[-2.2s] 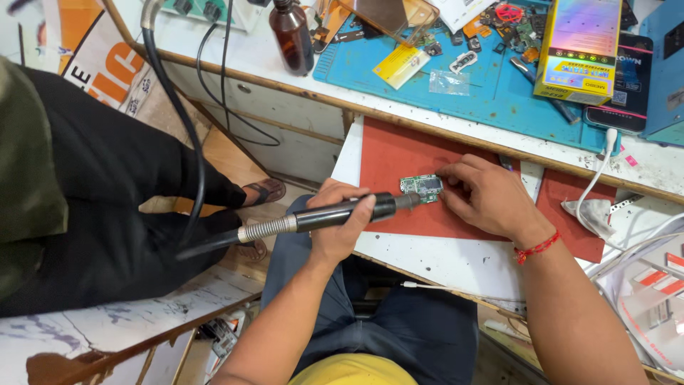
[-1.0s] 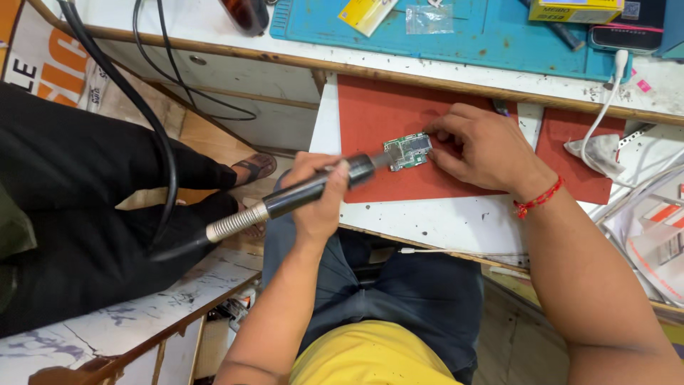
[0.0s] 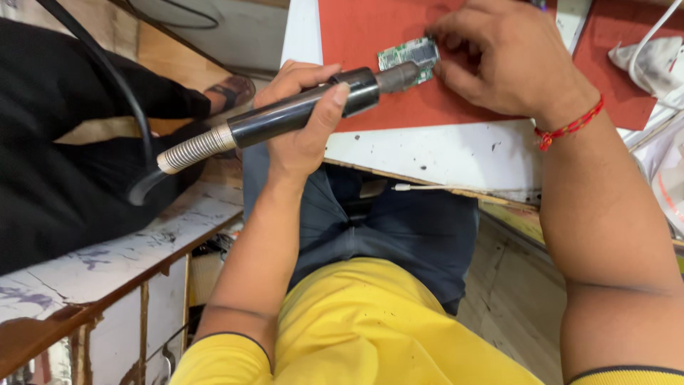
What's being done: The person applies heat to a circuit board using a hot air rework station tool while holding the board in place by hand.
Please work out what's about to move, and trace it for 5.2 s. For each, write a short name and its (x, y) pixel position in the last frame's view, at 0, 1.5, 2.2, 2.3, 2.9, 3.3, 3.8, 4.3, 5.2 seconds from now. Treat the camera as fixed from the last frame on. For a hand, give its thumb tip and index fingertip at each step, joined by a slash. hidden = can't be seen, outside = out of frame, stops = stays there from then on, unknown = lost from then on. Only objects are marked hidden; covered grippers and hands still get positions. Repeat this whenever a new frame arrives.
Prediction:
black hot air rework handpiece: (283, 117) (275, 104) (269, 109) (278, 121) (281, 110) (281, 107) (275, 106) (275, 101) (294, 113)
left hand: (343, 93)/(334, 72) (341, 76)/(331, 60) (329, 70)/(321, 57) (341, 88)/(330, 67) (344, 71)/(329, 57) (339, 69)/(325, 57) (326, 66)/(315, 55) (330, 61)/(317, 49) (356, 82)/(341, 65)
right hand: (444, 65)/(440, 40) (448, 62)/(443, 39) (452, 62)/(453, 40) (451, 60)/(458, 37) (444, 62)/(443, 35) (443, 61)/(441, 33) (440, 61)/(439, 36) (439, 62)/(436, 33) (443, 59)/(442, 37)

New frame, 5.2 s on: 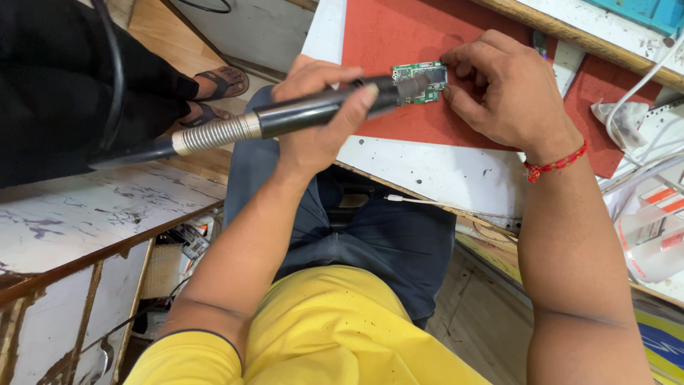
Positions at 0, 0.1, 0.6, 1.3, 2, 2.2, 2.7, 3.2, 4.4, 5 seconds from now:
black hot air rework handpiece: (305, 112) (293, 101) (285, 102) (284, 105) (293, 113) (284, 107) (293, 98) outside outside outside
left hand: (371, 93)/(359, 74) (354, 75)/(343, 62) (348, 71)/(337, 61) (350, 78)/(338, 68) (361, 89)/(349, 77) (344, 75)/(334, 67) (359, 81)/(353, 68) outside outside/(396, 5) outside/(402, 5)
right hand: (451, 88)/(453, 68) (451, 90)/(452, 67) (450, 89)/(455, 69) (455, 87)/(458, 66) (440, 104)/(443, 59) (441, 104)/(441, 61) (450, 105)/(444, 61) (454, 104)/(450, 72) (451, 99)/(454, 70) (451, 99)/(453, 68)

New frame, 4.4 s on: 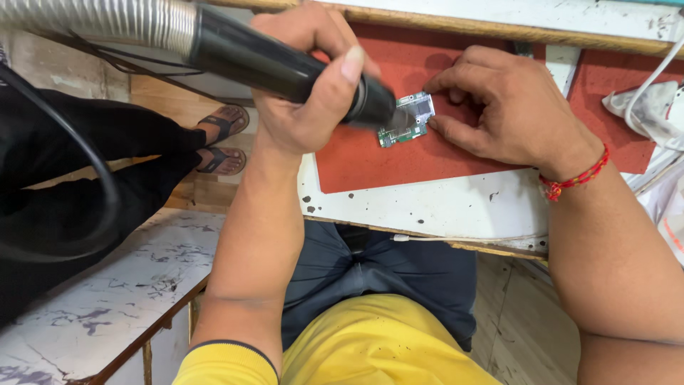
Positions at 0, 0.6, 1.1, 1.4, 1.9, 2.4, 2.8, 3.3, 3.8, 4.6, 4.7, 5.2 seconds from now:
black hot air rework handpiece: (262, 64) (269, 78) (273, 79) (278, 87) (279, 96) (273, 83) (245, 113) (274, 178) (270, 174) (277, 177) (266, 168) (263, 178)
small green circuit board: (406, 119) (401, 119) (403, 119) (411, 113) (412, 114) (409, 114) (409, 111) (414, 103) (411, 108) (413, 104) (412, 113) (408, 111)
left hand: (356, 58)/(344, 67) (359, 52)/(350, 65) (365, 61)/(356, 66) (369, 84)/(362, 87) (367, 87)/(360, 89) (355, 52)/(352, 62) (315, 74)/(317, 73) (330, 141)/(326, 115) (322, 140)/(321, 122) (340, 149)/(335, 130) (322, 120)/(323, 116) (322, 134)/(320, 116)
right hand: (436, 120)/(432, 91) (436, 120)/(430, 89) (436, 119)/(433, 90) (441, 118)/(437, 86) (442, 117)/(438, 86) (443, 115)/(437, 85) (444, 112)/(438, 82) (446, 106)/(443, 76) (448, 112)/(442, 84) (448, 106)/(442, 72) (446, 119)/(438, 85) (442, 114)/(436, 84)

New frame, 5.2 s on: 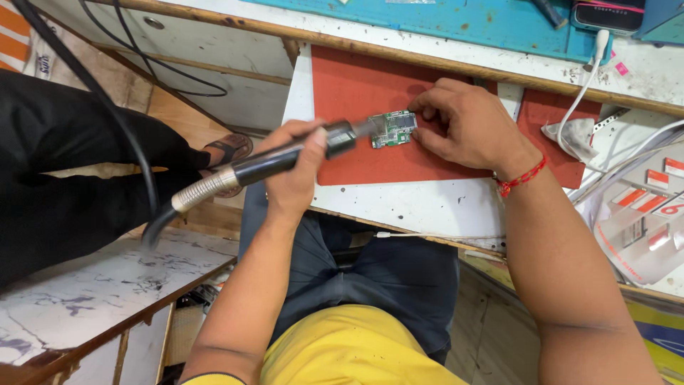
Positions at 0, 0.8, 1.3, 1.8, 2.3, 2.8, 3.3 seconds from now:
black hot air rework handpiece: (273, 161) (275, 153) (272, 151) (277, 156) (293, 160) (291, 162) (284, 161)
left hand: (325, 130)/(324, 120) (331, 133)/(327, 121) (328, 126)/(321, 114) (332, 130)/(324, 116) (339, 137)/(330, 121) stops

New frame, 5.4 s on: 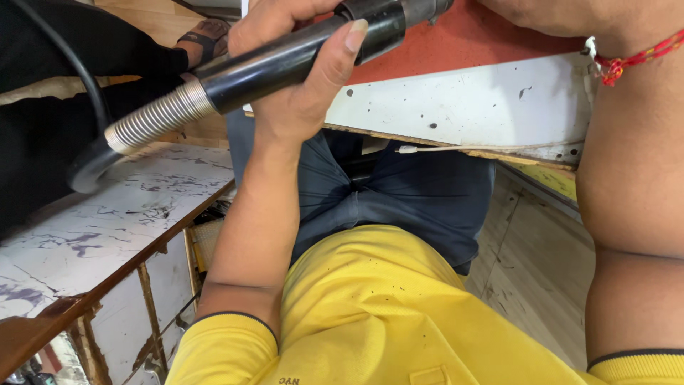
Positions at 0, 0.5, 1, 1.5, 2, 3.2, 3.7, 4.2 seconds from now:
black hot air rework handpiece: (274, 66) (250, 68) (238, 61) (249, 61) (260, 71) (252, 63) (249, 66) (261, 63)
left hand: (350, 21)/(328, 6) (338, 22)/(317, 7) (322, 21)/outside (322, 20)/outside (330, 27)/(319, 1) (333, 21)/outside (328, 27)/outside (334, 22)/outside

